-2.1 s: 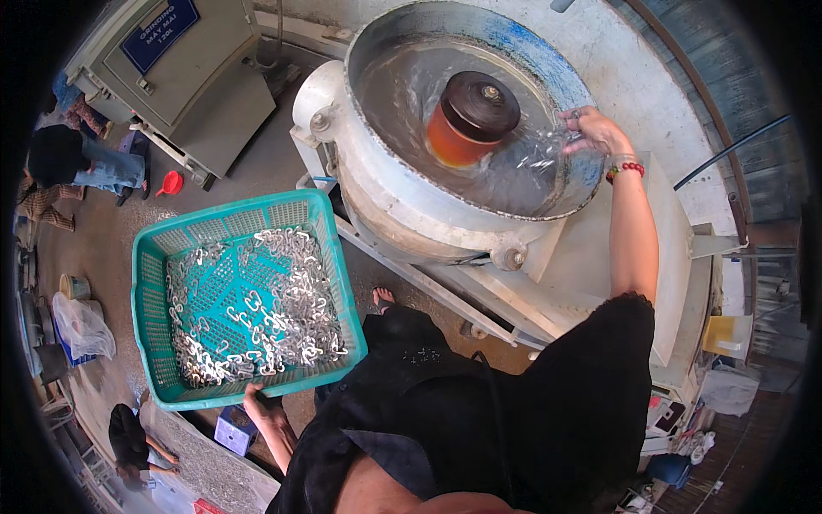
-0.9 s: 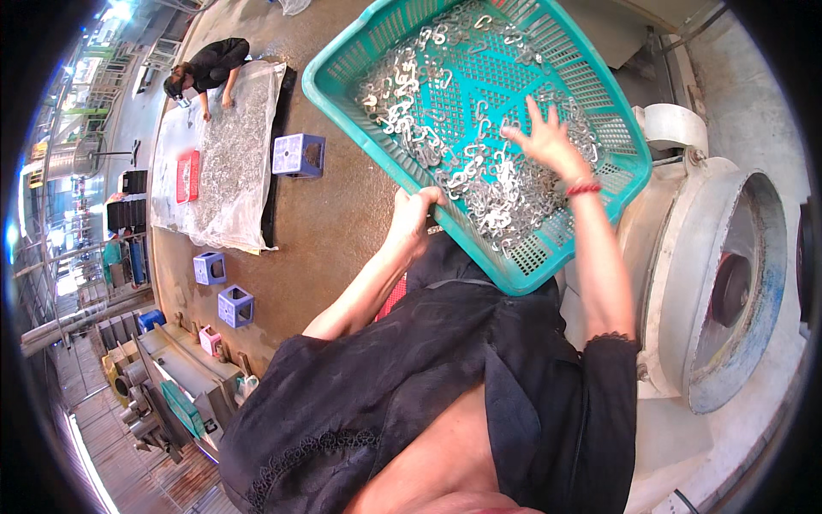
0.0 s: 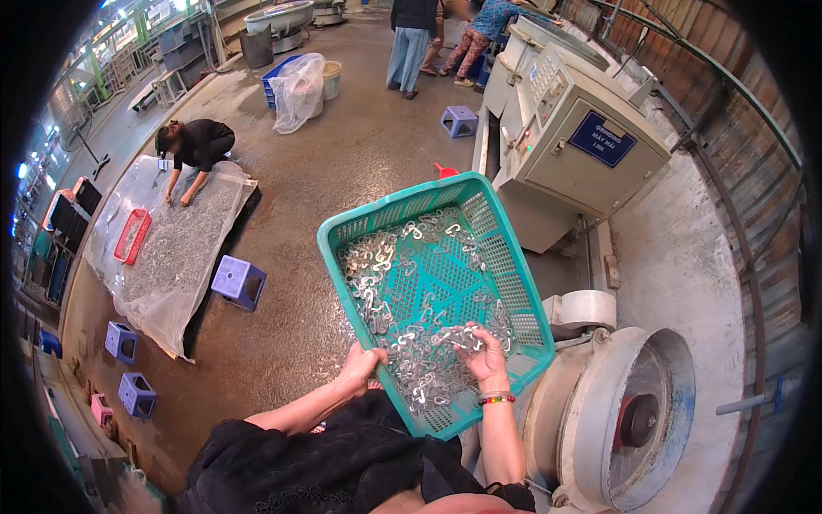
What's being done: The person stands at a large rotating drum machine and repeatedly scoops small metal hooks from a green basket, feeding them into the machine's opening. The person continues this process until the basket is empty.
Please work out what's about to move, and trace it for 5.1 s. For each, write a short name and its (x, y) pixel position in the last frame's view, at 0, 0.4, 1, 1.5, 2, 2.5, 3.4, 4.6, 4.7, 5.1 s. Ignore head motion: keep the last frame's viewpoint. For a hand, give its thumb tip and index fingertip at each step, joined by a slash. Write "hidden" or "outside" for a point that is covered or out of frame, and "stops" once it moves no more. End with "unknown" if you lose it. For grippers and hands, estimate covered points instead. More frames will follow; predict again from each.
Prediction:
green plastic basket: (432, 303) (436, 300) (444, 321) (450, 322) (436, 316) (436, 315) (428, 309) (458, 312) stops
handful of metal hooks: (465, 339) (472, 332) (543, 357) (664, 366) (682, 423) (680, 451) hidden hidden hidden hidden
left hand: (383, 359)/(383, 354) (384, 358)/(383, 353) (384, 358)/(383, 359) (382, 353)/(383, 346) (391, 368)/(385, 359) (396, 372)/(387, 363) (388, 365)/(385, 356) (404, 365)/(402, 360) stops
right hand: (474, 334)/(472, 324) (468, 328)/(472, 324) (553, 342)/(551, 332) (681, 355)/(674, 354) (688, 417)/(684, 417) (683, 439)/(685, 435) (453, 327)/(489, 303) (467, 347)/(470, 341) (469, 346)/(473, 340) (473, 345)/(480, 337)

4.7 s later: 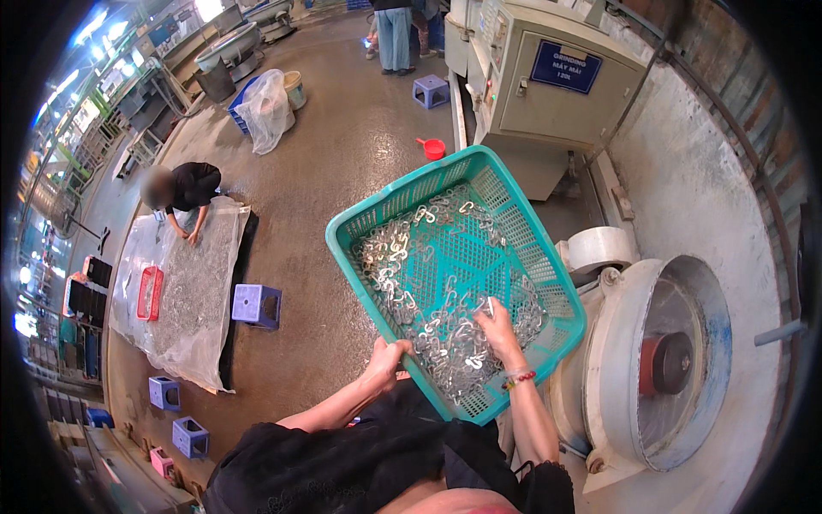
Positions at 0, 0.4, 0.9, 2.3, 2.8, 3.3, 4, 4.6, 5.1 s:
green plastic basket: (452, 283) (452, 285) (452, 283) (467, 294) (452, 288) (448, 296) (443, 270) (410, 282) (436, 291)
handful of metal hooks: (485, 308) (488, 304) (491, 292) (719, 401) (720, 363) hidden hidden hidden hidden
handful of metal hooks: hidden hidden hidden hidden hidden hidden hidden (424, 277) (650, 300)
left hand: (410, 349)/(407, 344) (411, 347)/(409, 344) (409, 346)/(406, 342) (396, 334)/(400, 325) (405, 345)/(402, 344) (421, 351)/(418, 347) (404, 354)/(404, 345) (383, 356)/(382, 348) (373, 344)/(376, 333)
right hand: (475, 313)/(478, 306) (477, 312)/(484, 301) (485, 300)/(490, 288) (721, 396)/(718, 394) (729, 349)/(729, 346) (741, 343)/(745, 345) (358, 259)/(370, 225) (420, 270)/(413, 261) (648, 282)/(637, 260)

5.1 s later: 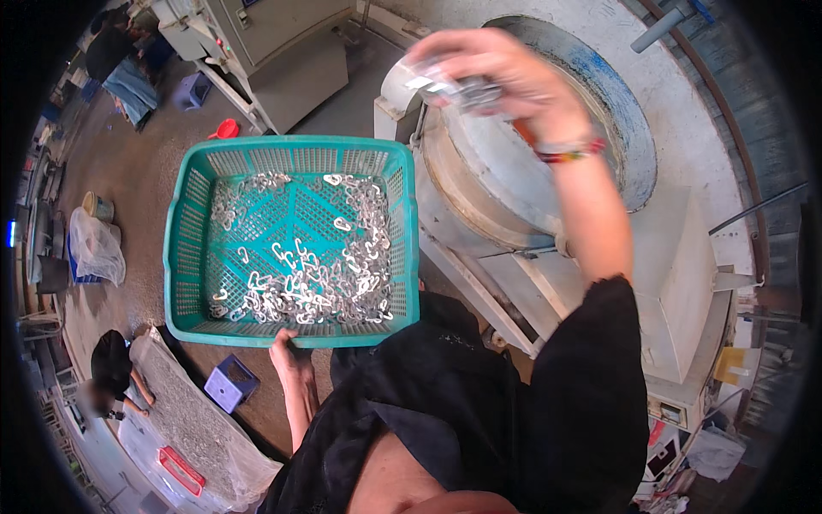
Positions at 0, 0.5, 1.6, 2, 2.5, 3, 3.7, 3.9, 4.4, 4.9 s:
green plastic basket: (295, 244) (299, 240) (272, 259) (281, 259) (294, 240) (298, 236) (299, 241) (302, 237) (295, 245) (285, 256)
handful of metal hooks: (456, 87) (527, 46) hidden hidden hidden hidden hidden hidden hidden hidden
handful of metal hooks: hidden hidden hidden (321, 258) (403, 171) (520, 50) (640, 121) (630, 139) hidden hidden
right hand: (435, 73)/(410, 65) (521, 33)/(521, 29) (297, 304)/(274, 294) (323, 273)/(322, 265) (398, 174)/(399, 152) (524, 35)/(519, 37) (631, 104)/(632, 107) (627, 117)/(628, 121) (627, 152)/(627, 147) (324, 227)/(321, 184)

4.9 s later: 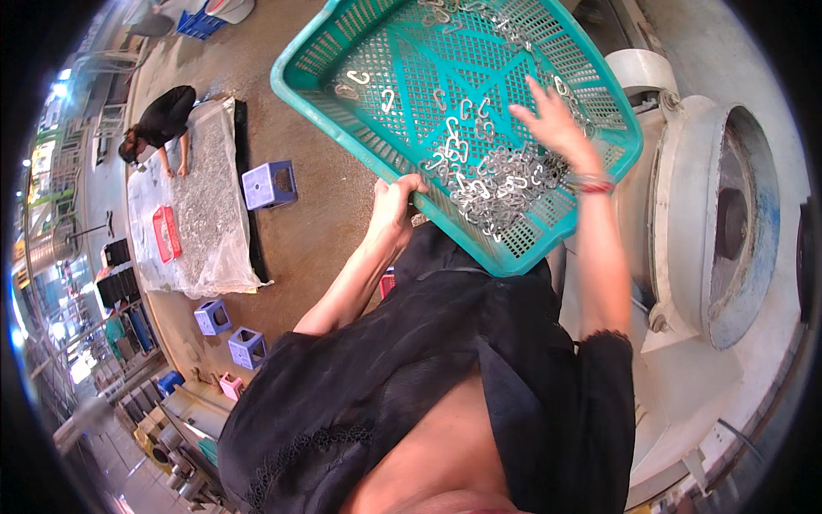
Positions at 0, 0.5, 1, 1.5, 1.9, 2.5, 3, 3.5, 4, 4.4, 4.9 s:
green plastic basket: (460, 113) (459, 106) (474, 101) (478, 102) (468, 102) (476, 106) (458, 111) stops
handful of metal hooks: hidden (484, 180) (533, 139) hidden (761, 145) hidden hidden hidden hidden hidden hidden
left hand: (420, 184)/(418, 178) (402, 187)/(400, 186) (401, 182)/(402, 170) (407, 178)/(408, 167) (405, 184)/(404, 174) (414, 184)/(412, 170) (413, 190)/(408, 177) (408, 189)/(403, 174) (410, 189)/(406, 175) stops
right hand: (514, 119)/(535, 83) (480, 184)/(487, 172) (523, 141)/(519, 127) unknown

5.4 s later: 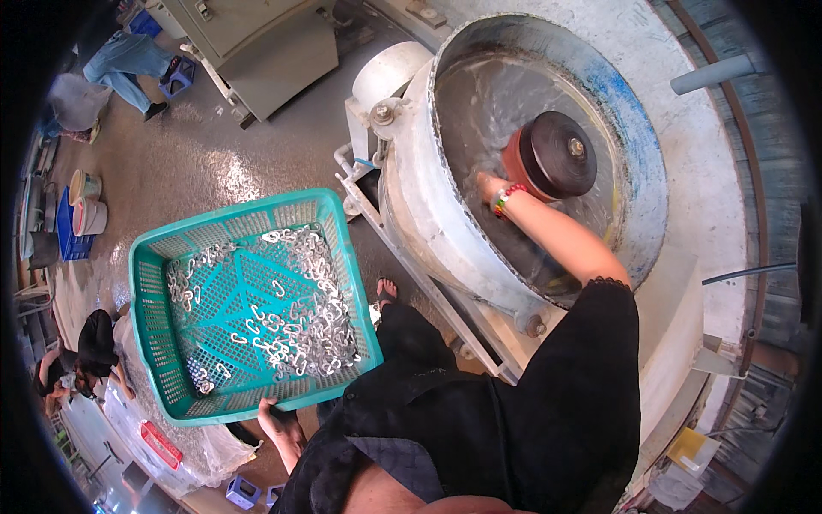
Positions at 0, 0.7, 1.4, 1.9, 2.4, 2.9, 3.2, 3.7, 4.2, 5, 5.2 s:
green plastic basket: (254, 306) (255, 308) (249, 325) (243, 318) (234, 327) (231, 335) (237, 321) (259, 313) (262, 302) (253, 339) (251, 331)
handful of metal hooks: hidden hidden hidden hidden (315, 335) (312, 298) (316, 309) (432, 290) hidden hidden hidden
left hand: (272, 401)/(266, 384) (269, 396)/(266, 382) (272, 384)/(269, 381) (284, 373)/(274, 361) (285, 374)/(259, 362) (283, 381)/(254, 369) (286, 374)/(267, 363) (268, 386)/(266, 373) (271, 388)/(266, 372) (279, 394)/(278, 393) (280, 390)/(273, 381)
right hand: (479, 194)/(479, 197) (529, 244)/(524, 239) (471, 239)/(461, 217) (297, 351)/(278, 319) (316, 340)/(310, 323) (288, 289)/(294, 283) (290, 293)/(298, 292) (418, 238)/(386, 232) (557, 75)/(551, 67) (430, 173)/(402, 115) (267, 272)/(269, 228)

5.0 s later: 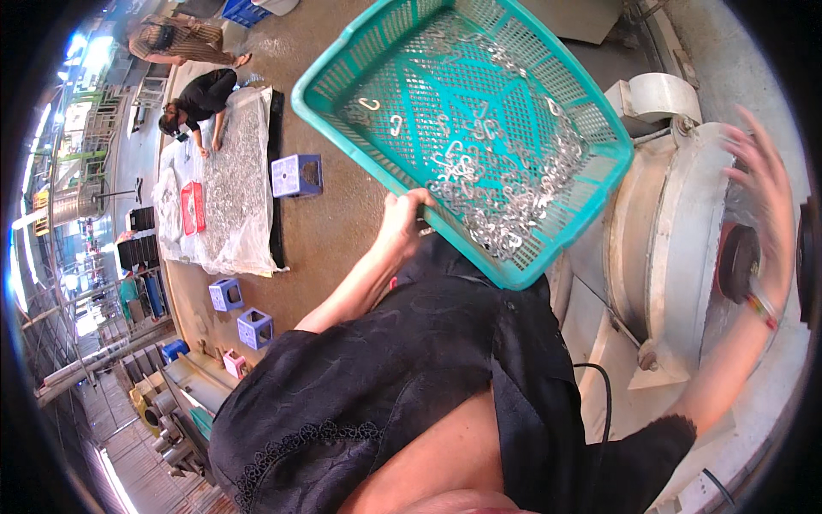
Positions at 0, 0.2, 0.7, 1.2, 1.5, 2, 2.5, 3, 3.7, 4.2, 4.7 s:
green plastic basket: (462, 135) (472, 126) (433, 132) (479, 126) (480, 127) (464, 131) (464, 135) (477, 107) (455, 114) (474, 114) (459, 123)
handful of metal hooks: hidden hidden (454, 206) (537, 157) (732, 191) (767, 204) hidden hidden hidden hidden hidden
left hand: (426, 199)/(424, 199) (434, 196)/(431, 185) (410, 196)/(408, 191) (404, 185)/(409, 173) (405, 185)/(412, 172) (399, 202)/(401, 191) (430, 203)/(427, 195) (432, 205)/(437, 195) (382, 188)/(387, 176) (394, 187)/(396, 173) (405, 198)/(401, 192)
right hand: (746, 157)/(737, 121) (536, 104)/(555, 84) (458, 214)/(448, 194) (531, 156)/(529, 144) (741, 185)/(736, 157) (774, 196)/(770, 191) unknown

